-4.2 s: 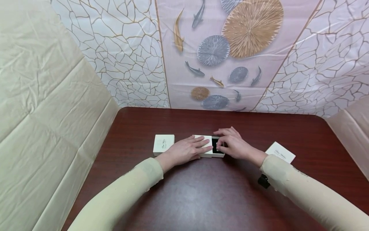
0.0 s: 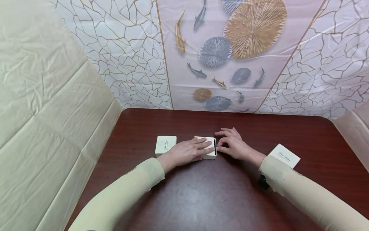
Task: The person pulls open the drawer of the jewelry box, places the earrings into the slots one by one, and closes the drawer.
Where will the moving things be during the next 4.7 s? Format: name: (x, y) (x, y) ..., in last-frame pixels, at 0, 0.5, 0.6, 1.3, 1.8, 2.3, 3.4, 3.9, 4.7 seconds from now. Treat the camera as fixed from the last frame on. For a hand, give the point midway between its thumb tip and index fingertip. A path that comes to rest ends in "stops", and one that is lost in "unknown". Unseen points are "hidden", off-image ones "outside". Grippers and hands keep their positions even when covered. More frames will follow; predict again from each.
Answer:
white drawer jewelry box: (284, 158) (284, 158) (284, 158) (284, 158) (284, 158) (284, 158) (281, 161) (269, 156) (250, 152)
left hand: (211, 154) (211, 154) (211, 154) (209, 154) (201, 152) (194, 156) (193, 172) (193, 175) (195, 180)
right hand: (221, 149) (220, 149) (220, 149) (224, 148) (243, 146) (265, 152) (275, 158) (267, 156) (249, 153)

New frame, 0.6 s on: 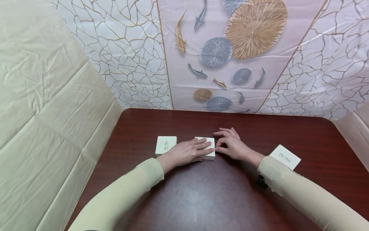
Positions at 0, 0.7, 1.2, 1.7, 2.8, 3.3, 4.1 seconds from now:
white drawer jewelry box: (284, 158) (284, 158) (284, 158) (284, 158) (282, 162) (270, 157) (251, 152)
left hand: (211, 154) (209, 154) (202, 152) (195, 156) (193, 172) (193, 176) (195, 181)
right hand: (220, 150) (224, 148) (244, 147) (265, 153) (276, 159) (267, 157) (249, 154)

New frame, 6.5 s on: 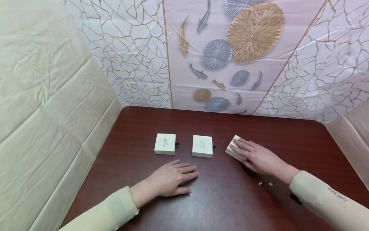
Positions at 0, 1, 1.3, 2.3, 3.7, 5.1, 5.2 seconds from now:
right hand: (240, 154) (241, 157) (241, 155) (251, 147) (260, 149) (253, 151) (253, 152)

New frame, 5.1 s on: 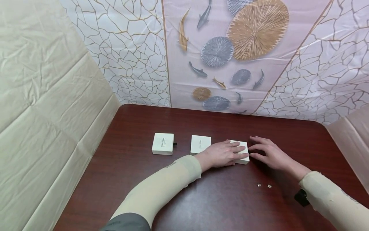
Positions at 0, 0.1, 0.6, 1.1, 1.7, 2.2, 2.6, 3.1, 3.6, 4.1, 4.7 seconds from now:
right hand: (253, 153) (252, 153) (252, 153) (250, 152) (251, 153) (251, 154) (253, 154) (257, 155) (261, 155) (264, 155) (265, 155)

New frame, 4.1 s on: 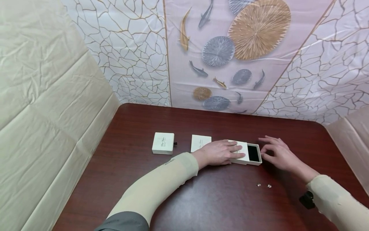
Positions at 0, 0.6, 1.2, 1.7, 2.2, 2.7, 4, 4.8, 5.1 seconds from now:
small stud earring: (259, 185) (259, 185) (259, 185) (259, 185) (259, 185) (259, 185) (266, 173) (257, 151) (254, 151)
right hand: (264, 155) (265, 155) (268, 167) (264, 175) (263, 183) (261, 185) (269, 172) (261, 151) (258, 150)

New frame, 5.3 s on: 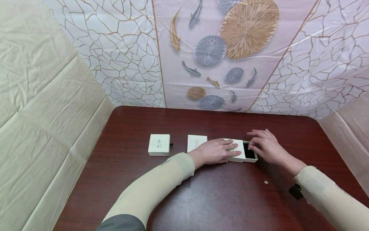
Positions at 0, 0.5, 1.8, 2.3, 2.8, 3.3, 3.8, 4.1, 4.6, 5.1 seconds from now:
small stud earring: (266, 182) (266, 182) (266, 182) (266, 182) (266, 182) (266, 182) (265, 181) (265, 179) (263, 177) (263, 167)
right hand: (252, 148) (250, 147) (251, 146) (255, 147) (264, 158) (268, 171) (267, 177) (267, 179) (266, 177) (267, 167)

